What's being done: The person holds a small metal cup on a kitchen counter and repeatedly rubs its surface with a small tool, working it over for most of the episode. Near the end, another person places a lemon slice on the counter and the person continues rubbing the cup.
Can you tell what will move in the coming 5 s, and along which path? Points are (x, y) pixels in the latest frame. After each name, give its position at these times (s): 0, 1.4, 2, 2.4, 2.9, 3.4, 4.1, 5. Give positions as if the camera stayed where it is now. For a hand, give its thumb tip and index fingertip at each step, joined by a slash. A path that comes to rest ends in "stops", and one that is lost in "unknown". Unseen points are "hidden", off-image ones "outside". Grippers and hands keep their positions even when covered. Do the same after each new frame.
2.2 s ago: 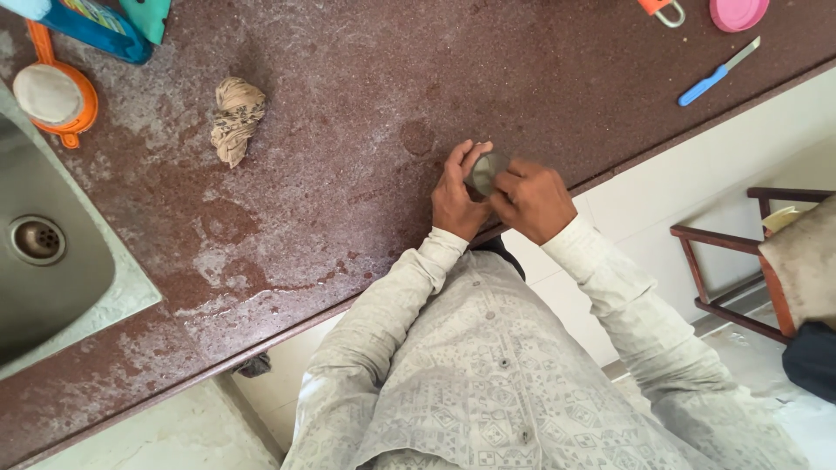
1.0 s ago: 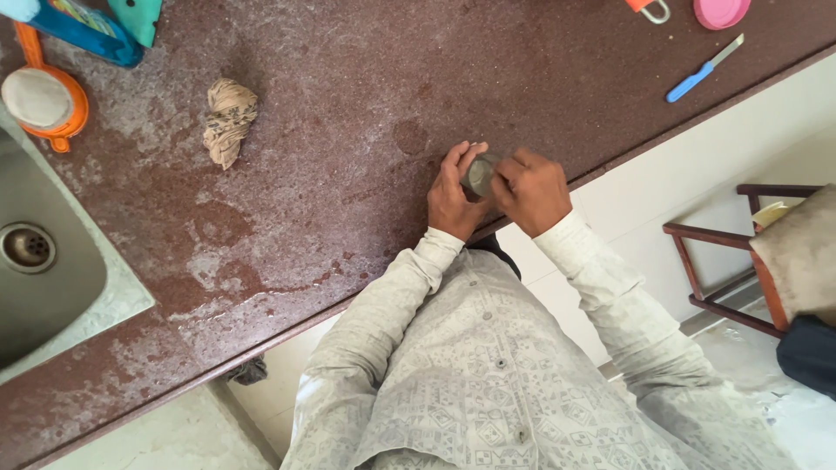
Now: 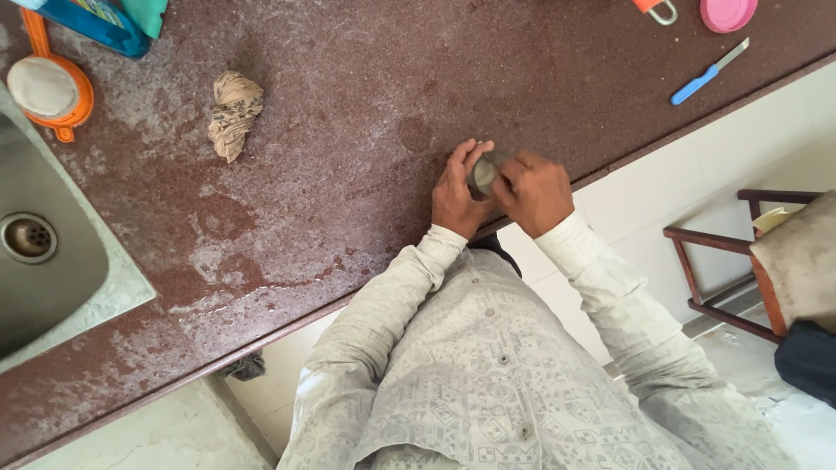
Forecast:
small metal spoon: (492, 166) (493, 166) (486, 181) (486, 180) (485, 178) (485, 177) (489, 184) (495, 180)
right hand: (499, 180)/(502, 172) (502, 180)/(507, 178) (490, 194)/(498, 189) (498, 177)/(503, 173) (495, 184)/(499, 179) (492, 188)/(495, 184) (493, 198)/(497, 190) (496, 184)/(500, 177)

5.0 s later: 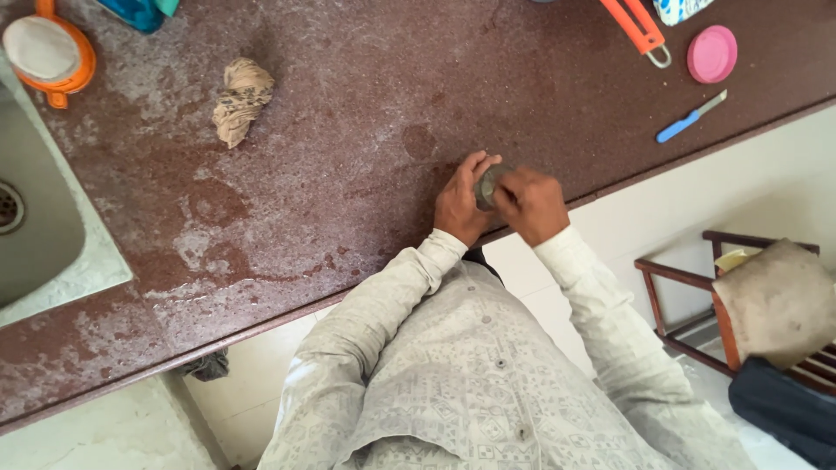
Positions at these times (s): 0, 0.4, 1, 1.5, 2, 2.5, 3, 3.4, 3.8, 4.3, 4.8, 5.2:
right hand: (499, 192)/(503, 186) (507, 195)/(513, 191) (500, 200)/(507, 196) (495, 201)/(504, 196) (496, 200)/(505, 195) (497, 199)/(505, 194) (499, 203)/(503, 195) (500, 188)/(506, 184) (501, 203)/(506, 197) (513, 182)/(516, 178) (504, 193)/(504, 185) (514, 196)/(519, 190)

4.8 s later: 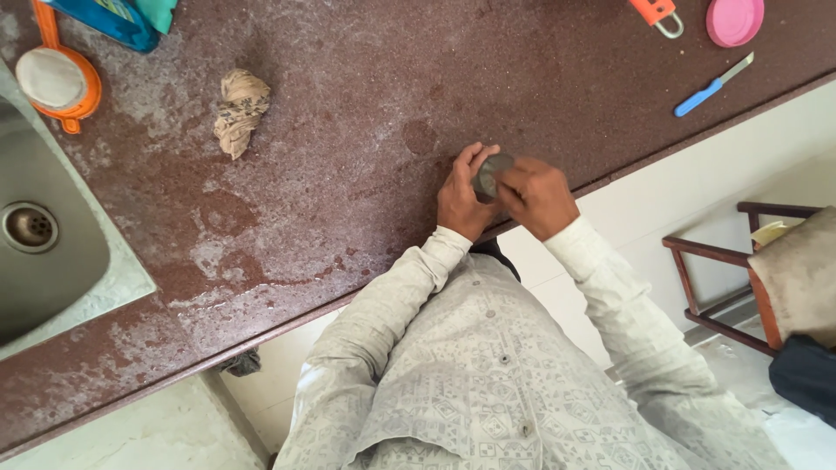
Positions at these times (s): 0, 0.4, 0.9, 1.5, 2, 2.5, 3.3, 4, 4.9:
left hand: (510, 193)/(477, 147) (511, 191)/(478, 147) (516, 195)/(481, 150) (515, 194)/(480, 151) (516, 199)/(485, 152) (514, 197)/(486, 152) (520, 198)/(489, 153) stops
right hand: (502, 188)/(502, 180) (513, 191)/(517, 184) (504, 194)/(509, 190) (509, 192)/(514, 190) (509, 192)/(514, 186) (509, 194)/(516, 192) (512, 198)/(516, 195) (513, 194)/(519, 191) (504, 196)/(509, 192)

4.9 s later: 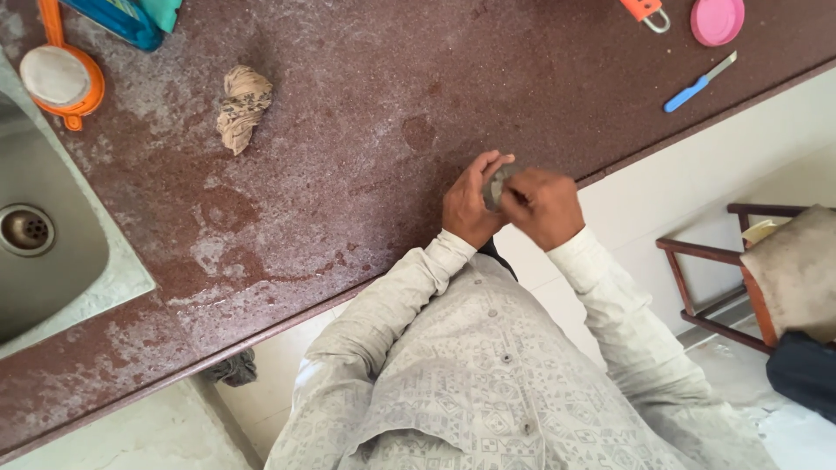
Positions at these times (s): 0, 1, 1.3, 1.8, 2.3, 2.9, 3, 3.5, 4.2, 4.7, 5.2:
left hand: (521, 202)/(491, 153) (521, 205)/(492, 159) (520, 207)/(494, 158) (527, 213)/(498, 160) (526, 214)/(499, 161) (523, 214)/(496, 161) (515, 213)/(494, 160) (517, 213)/(497, 159) (520, 218)/(501, 163) stops
right hand: (505, 194)/(510, 190) (508, 200)/(512, 195) (519, 197)/(522, 196) (519, 207)/(522, 203) (515, 214)/(519, 210) (512, 204)/(514, 200) (514, 198)/(521, 195) (519, 202)/(526, 199) (516, 203)/(521, 198) (517, 204)/(521, 201) (520, 207)/(524, 204)

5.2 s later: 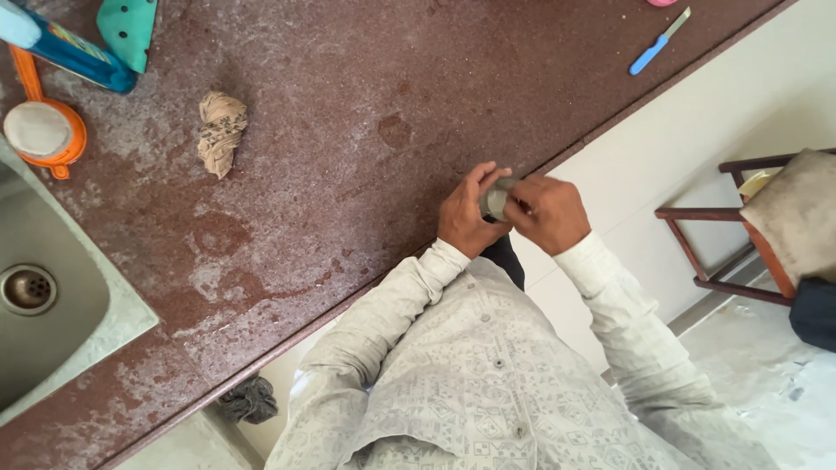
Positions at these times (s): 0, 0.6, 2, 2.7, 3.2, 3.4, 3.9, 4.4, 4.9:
small metal cup: (498, 198) (501, 197) (514, 191) (512, 191) (511, 191) (515, 189) (503, 189) (496, 194) (494, 194)
small metal spoon: (506, 189) (510, 194) (528, 178) (525, 182) (516, 193) (523, 188) (509, 191) (498, 199) (497, 200)
left hand: (515, 218)/(489, 166) (515, 214)/(485, 162) (529, 201)/(504, 156) (525, 207)/(503, 158) (517, 202)/(497, 160) (524, 203)/(499, 156) (516, 207)/(494, 152) (507, 210)/(491, 154) (506, 208)/(489, 154)
right hand: (511, 204)/(515, 200) (529, 199)/(529, 195) (538, 194)/(544, 193) (531, 200)/(532, 189) (521, 213)/(532, 210) (528, 213)/(533, 206) (510, 219)/(519, 214) (500, 221)/(506, 212) (498, 219)/(506, 214)

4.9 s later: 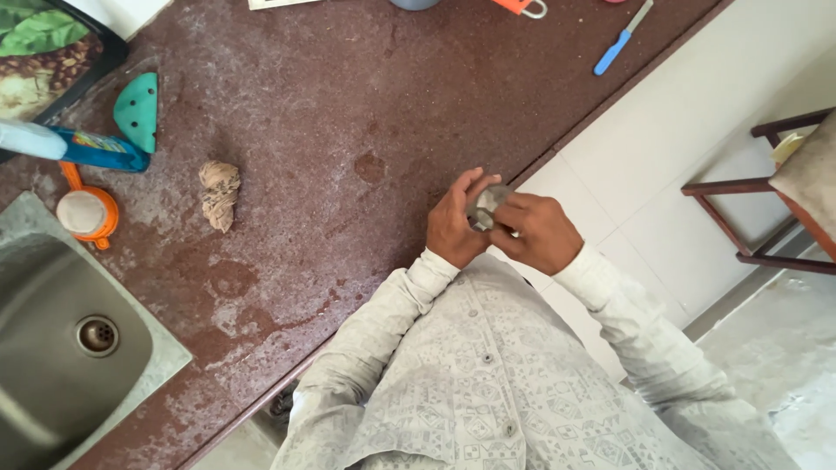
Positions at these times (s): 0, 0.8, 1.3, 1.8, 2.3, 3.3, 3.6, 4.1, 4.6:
small metal spoon: (491, 214) (491, 202) (497, 198) (501, 200) (502, 209) (491, 216) (494, 200) stops
right hand: (495, 232)/(502, 226) (495, 218)/(499, 214) (500, 214)/(505, 210) (499, 214)/(509, 213) (500, 222)/(510, 221) (493, 232)/(501, 226) (497, 218)/(506, 215) stops

